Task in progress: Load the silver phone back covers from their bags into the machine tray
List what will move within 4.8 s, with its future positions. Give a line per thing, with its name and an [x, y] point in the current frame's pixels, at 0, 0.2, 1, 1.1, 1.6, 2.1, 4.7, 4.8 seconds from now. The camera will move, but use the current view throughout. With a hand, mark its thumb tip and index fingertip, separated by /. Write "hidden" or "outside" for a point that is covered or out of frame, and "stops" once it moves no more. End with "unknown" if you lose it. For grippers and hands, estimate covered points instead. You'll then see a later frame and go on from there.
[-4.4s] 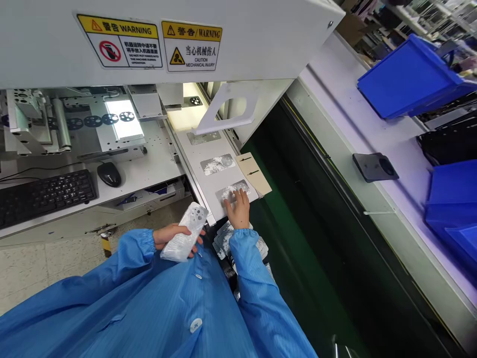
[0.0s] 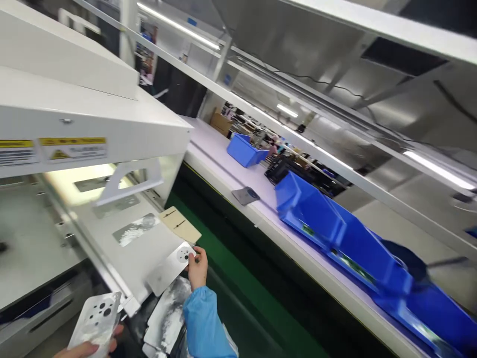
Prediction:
silver phone back cover: [170, 268] [157, 259] [159, 249] stops
clear bag of phone covers: hidden outside [68, 357] [73, 350] outside outside hidden hidden
silver phone back cover: hidden hidden hidden hidden [195, 306] outside hidden hidden
right hand: [192, 252]/[194, 248] [173, 249]/[179, 240] [149, 261]/[151, 249] [148, 260]/[150, 248] [224, 291]/[219, 291] [225, 332]/[219, 329] outside [246, 355]/[240, 345]

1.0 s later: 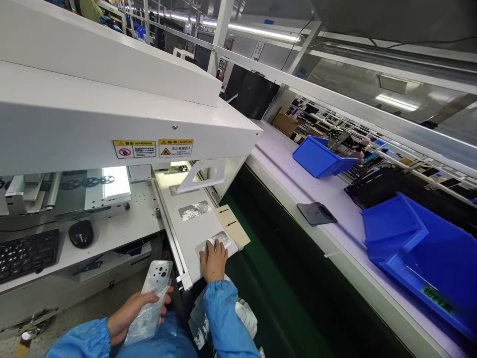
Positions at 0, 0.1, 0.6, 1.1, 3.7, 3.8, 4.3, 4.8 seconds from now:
clear bag of phone covers: [149, 301] [152, 299] outside outside hidden hidden hidden hidden
clear bag of phone covers: hidden hidden hidden hidden outside outside [221, 333] [185, 317]
silver phone back cover: hidden hidden [240, 317] outside hidden hidden hidden hidden
left hand: [162, 294]/[169, 288] [165, 294]/[172, 290] outside outside outside outside [239, 352]/[248, 319] unknown
right hand: [204, 251]/[207, 240] [204, 250]/[206, 240] [275, 320]/[267, 315] outside/[260, 356] outside outside [237, 339]/[234, 314] unknown

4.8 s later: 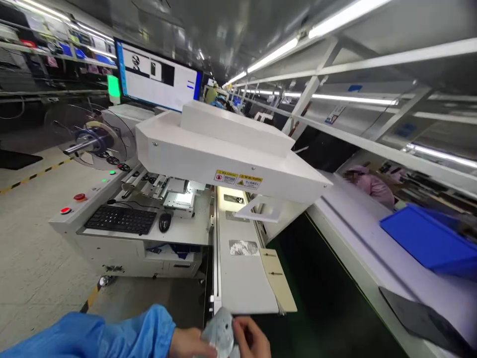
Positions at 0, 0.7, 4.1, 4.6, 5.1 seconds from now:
clear bag of phone covers: [212, 334] [185, 291] hidden hidden hidden

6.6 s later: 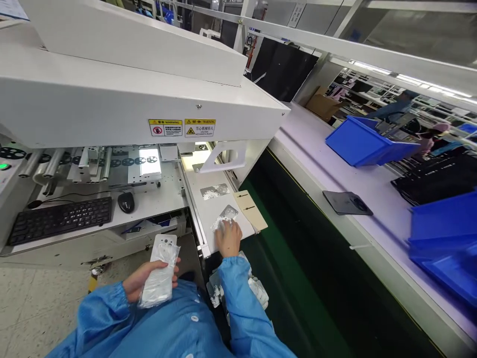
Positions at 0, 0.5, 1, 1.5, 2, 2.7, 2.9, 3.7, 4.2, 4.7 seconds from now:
clear bag of phone covers: [160, 271] [167, 266] [169, 263] [192, 271] [188, 290] hidden hidden hidden hidden hidden
clear bag of phone covers: hidden hidden hidden hidden hidden outside outside outside [253, 325] [240, 322]
silver phone back cover: hidden hidden hidden [201, 260] [229, 273] hidden hidden hidden hidden hidden
left hand: [172, 264]/[179, 260] [177, 260]/[186, 257] [179, 256]/[186, 255] [203, 273]/[210, 274] [206, 291]/[206, 284] outside/[259, 353] outside/[262, 345] outside/[262, 339] [267, 336]/[267, 338] [270, 329]/[264, 330]
right hand: [222, 229]/[226, 221] [217, 226]/[221, 221] [216, 223]/[220, 218] [213, 243]/[212, 246] [243, 266]/[248, 261] unknown

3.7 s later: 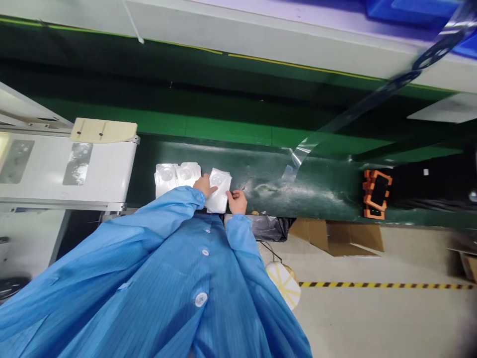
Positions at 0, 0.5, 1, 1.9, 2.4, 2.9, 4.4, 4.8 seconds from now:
silver phone back cover: hidden hidden hidden [105, 170] [95, 166] [72, 165] stops
clear bag of phone covers: [218, 191] [187, 187] [173, 198] [90, 244] [79, 246] [82, 234] [217, 226] [233, 226]
left hand: [215, 188]/[210, 181] [191, 182]/[197, 181] [175, 180]/[183, 183] [79, 233]/[93, 227] [69, 237]/[81, 230] [64, 225]/[86, 218] [182, 198]/[182, 202] [218, 185]/[215, 182]
right hand: [229, 194]/[233, 195] [230, 192]/[232, 190] [181, 196]/[189, 194] [96, 152]/[104, 149] [92, 184]/[91, 175] [55, 197]/[72, 198] [209, 219]/[212, 222] [238, 217]/[240, 218]

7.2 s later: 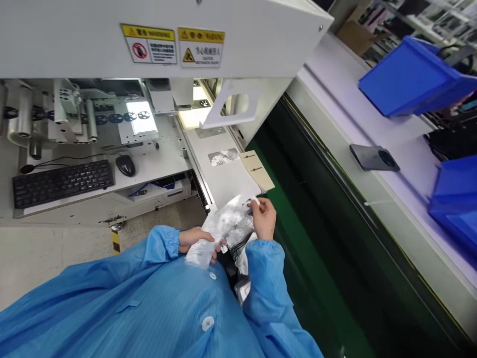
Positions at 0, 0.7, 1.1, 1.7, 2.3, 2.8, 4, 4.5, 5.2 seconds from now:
silver phone back cover: [235, 214] [236, 181] [237, 177] [232, 168] stops
clear bag of phone covers: [205, 244] [180, 218] [188, 218] [198, 230] [240, 311] [248, 352] hidden hidden hidden
clear bag of phone covers: hidden hidden hidden hidden [258, 286] [258, 286] [251, 280] [231, 292] [229, 259]
silver phone back cover: hidden hidden hidden [239, 222] [255, 250] [255, 250] [255, 250] [255, 250] hidden
left hand: [215, 241]/[224, 241] [187, 217]/[197, 217] [197, 216]/[205, 219] [206, 234]/[212, 235] [251, 292]/[247, 284] unknown
right hand: [251, 200]/[253, 201] [222, 185]/[227, 180] [222, 184]/[225, 179] [255, 214]/[255, 214] [240, 305]/[238, 310] outside [272, 296]/[271, 293] [252, 347]/[247, 342] [274, 244]/[272, 242]

